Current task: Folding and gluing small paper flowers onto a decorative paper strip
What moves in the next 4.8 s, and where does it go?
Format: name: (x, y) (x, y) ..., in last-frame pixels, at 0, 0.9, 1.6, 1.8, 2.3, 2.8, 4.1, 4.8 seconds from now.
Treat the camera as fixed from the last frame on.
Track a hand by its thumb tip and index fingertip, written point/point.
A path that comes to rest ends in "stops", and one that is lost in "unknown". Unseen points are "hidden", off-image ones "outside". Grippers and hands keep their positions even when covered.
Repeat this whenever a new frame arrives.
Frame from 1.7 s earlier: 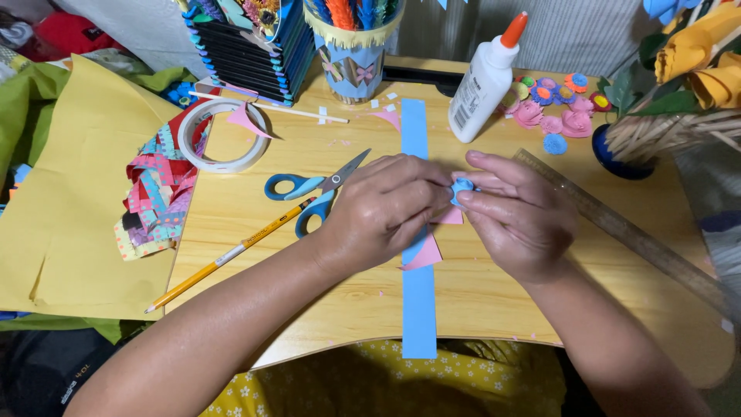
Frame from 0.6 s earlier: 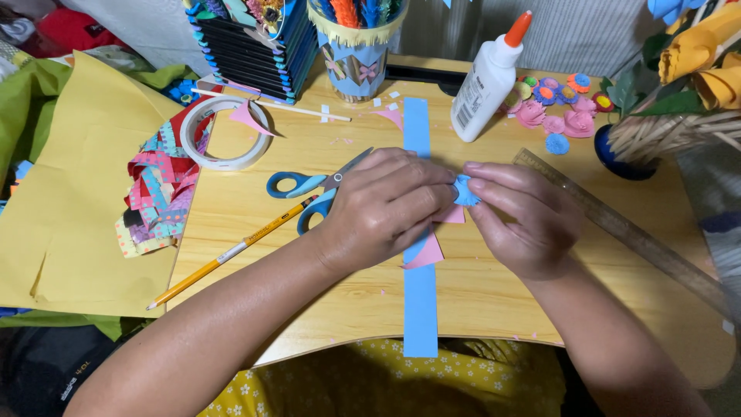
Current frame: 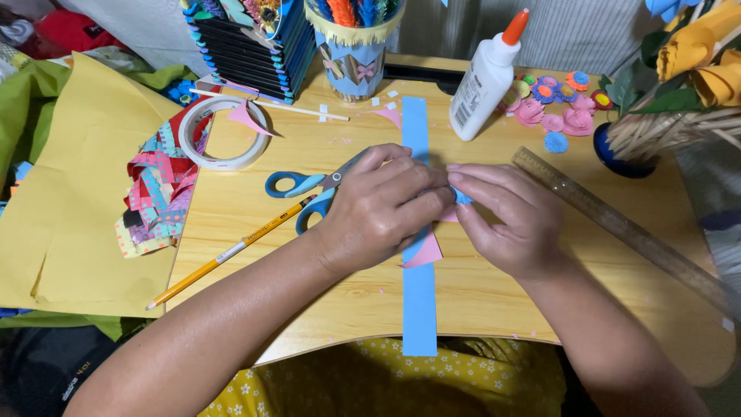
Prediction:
left hand: (459, 207)/(443, 207) (454, 191)/(441, 194) (448, 187)/(431, 194) (449, 189)/(439, 191) (452, 191)/(439, 195) (448, 190)/(446, 176) (437, 183)/(435, 188) (451, 194)/(450, 190)
right hand: (458, 193)/(452, 178) (449, 195)/(451, 172) (444, 200)/(456, 166) (453, 195)/(452, 176) (454, 198)/(457, 185) (447, 198)/(452, 174) (450, 197)/(467, 177) (457, 192)/(461, 194)

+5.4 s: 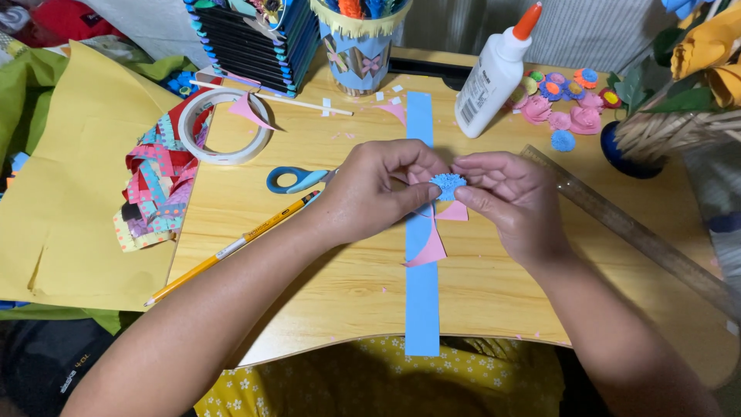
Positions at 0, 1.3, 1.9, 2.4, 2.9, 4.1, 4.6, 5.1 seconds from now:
left hand: (437, 195)/(446, 181) (437, 194)/(441, 169) (434, 195)/(441, 172) (441, 190)/(443, 175) (437, 191)/(440, 160) (442, 186)/(446, 156) (443, 188)/(447, 155) (440, 194)/(446, 167)
right hand: (457, 191)/(461, 163) (459, 177)/(451, 169) (450, 188)/(449, 173) (447, 189)/(451, 172) (451, 180)/(454, 162) (458, 180)/(458, 173) stops

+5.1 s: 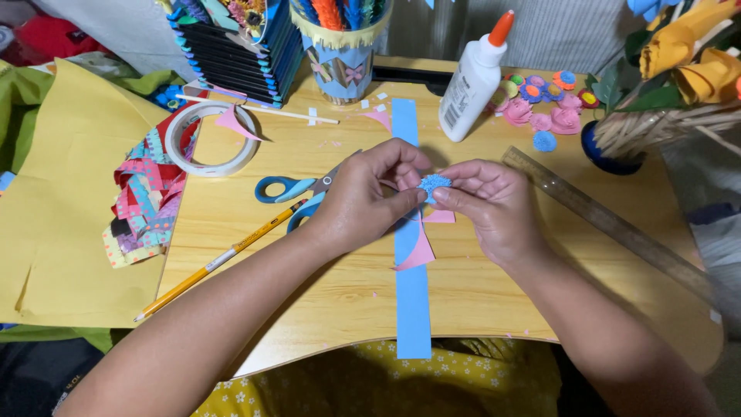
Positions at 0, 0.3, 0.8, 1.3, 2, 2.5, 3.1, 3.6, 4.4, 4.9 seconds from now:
blue fringed paper flower: (434, 186) (469, 161) (564, 144) (566, 157) stops
long blue paper strip: (408, 232) (408, 232) (408, 232) (408, 232) (408, 232) (408, 232) (408, 232) (408, 232) (399, 206) (401, 204)
pink paper scrap with pointed corners: (441, 215) (441, 215) (441, 215) (441, 215) (441, 215) (441, 215) (441, 215) (436, 218) (271, 112) (277, 126)
curved pink paper scrap: (419, 251) (419, 251) (419, 251) (419, 251) (419, 251) (419, 251) (419, 251) (419, 251) (419, 251) (403, 230)
left hand: (426, 199)/(430, 172) (416, 195)/(424, 163) (410, 197)/(416, 170) (409, 198)/(418, 176) (410, 196)/(410, 193) (411, 197)/(410, 196) (373, 146)/(368, 144) (392, 217)/(406, 186) (244, 114)/(242, 85) (377, 198)/(378, 191)
right hand: (434, 192)/(441, 175) (464, 163)/(473, 146) (571, 147)/(576, 123) (585, 155)/(574, 137) (593, 144)/(567, 136) (580, 148)/(553, 136) (510, 158)/(507, 151) (414, 225)/(409, 207) (406, 227)/(396, 206) (408, 236)/(396, 207)

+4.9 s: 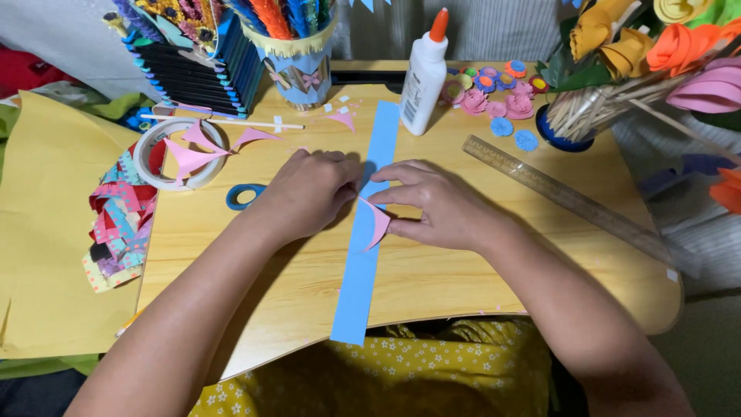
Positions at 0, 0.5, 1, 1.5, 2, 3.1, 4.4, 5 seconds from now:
long blue paper strip: (372, 197) (367, 218) (372, 230) (401, 159) (391, 203) (447, 202) (424, 189) (425, 190)
curved pink paper scrap: (379, 222) (381, 208) (171, 154) (190, 166) stops
left hand: (352, 195)/(353, 189) (358, 196)/(354, 188) (254, 124)/(260, 113) (382, 208)/(383, 187) (381, 203)/(364, 210) (344, 172)/(330, 179) (364, 181)/(363, 160) (351, 166)/(356, 164)
right hand: (384, 228)/(370, 201) (386, 227)/(368, 180) (377, 248)/(362, 217) (418, 166)/(426, 170) (400, 213)/(401, 197) (558, 230)/(564, 224) (409, 186)/(406, 178) (420, 184)/(413, 175)

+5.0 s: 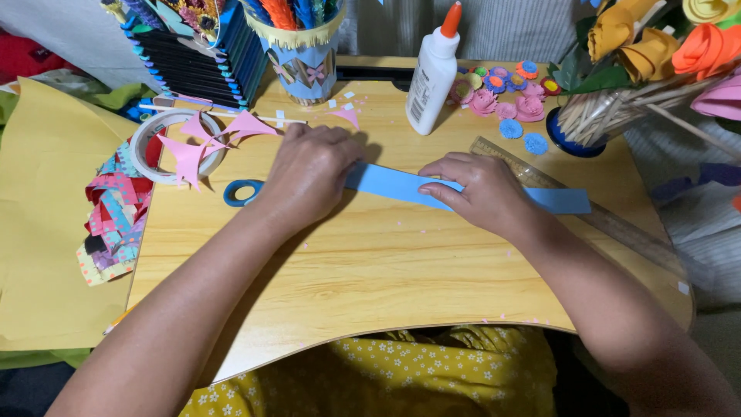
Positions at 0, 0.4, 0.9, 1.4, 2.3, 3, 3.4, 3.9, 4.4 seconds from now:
left hand: (353, 163)/(358, 160) (346, 153)/(348, 127) (353, 175)/(358, 163) (353, 172)/(365, 165) (339, 171)/(339, 171) (344, 167)/(344, 169) (347, 166)/(347, 164) (336, 163)/(349, 167) (349, 167)/(353, 170)
right hand: (423, 183)/(417, 174) (425, 179)/(421, 169) (453, 186)/(442, 168) (440, 195)/(432, 172) (436, 192)/(418, 191) (434, 190)/(422, 178) (434, 180)/(425, 179) (448, 185)/(423, 181) (444, 184)/(421, 185)

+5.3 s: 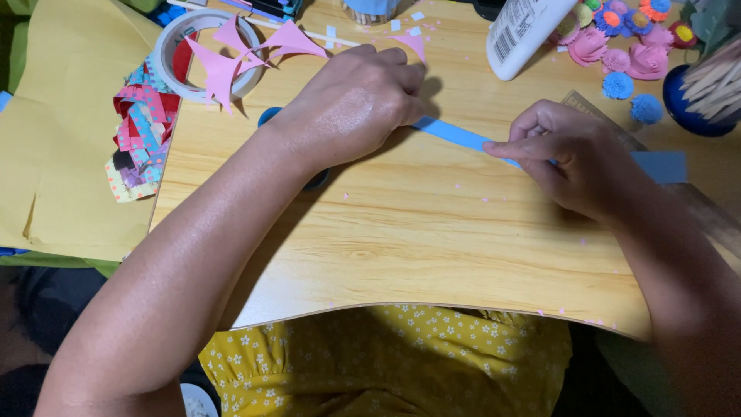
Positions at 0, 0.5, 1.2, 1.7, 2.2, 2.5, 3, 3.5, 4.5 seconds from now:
left hand: (418, 118)/(405, 117) (407, 122)/(402, 123) (414, 119)/(408, 119) (405, 118)/(400, 120) (383, 114)/(411, 118) (410, 127)/(397, 121) (442, 132)/(433, 125) (436, 115)/(431, 110) (440, 120)/(436, 107)
right hand: (516, 149)/(484, 149) (516, 150)/(483, 151) (512, 148)/(485, 152) (509, 150)/(486, 152) (509, 149)/(486, 153) (515, 150)/(485, 150) (518, 154)/(484, 154) (510, 156)/(477, 148) (513, 151)/(493, 128)

